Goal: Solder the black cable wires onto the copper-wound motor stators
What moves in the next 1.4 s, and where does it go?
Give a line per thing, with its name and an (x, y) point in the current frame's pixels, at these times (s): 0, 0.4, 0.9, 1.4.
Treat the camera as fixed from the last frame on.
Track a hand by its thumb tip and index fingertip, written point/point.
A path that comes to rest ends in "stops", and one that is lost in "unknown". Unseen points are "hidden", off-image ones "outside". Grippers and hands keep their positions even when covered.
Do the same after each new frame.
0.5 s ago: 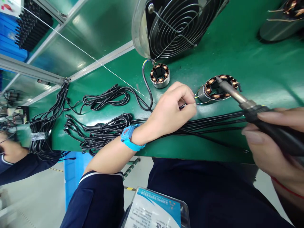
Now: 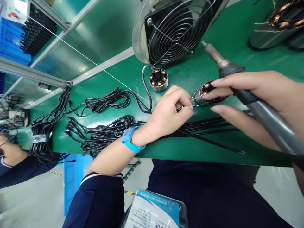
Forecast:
soldering iron: (252, 101) (234, 101) (232, 100) (232, 95)
left hand: (187, 108)/(187, 111) (187, 108)/(188, 111) (198, 104)/(198, 105) (189, 99)/(182, 105)
right hand: (214, 107)/(209, 86) (207, 105)/(204, 88) (207, 103)/(205, 89) (204, 103)/(203, 82)

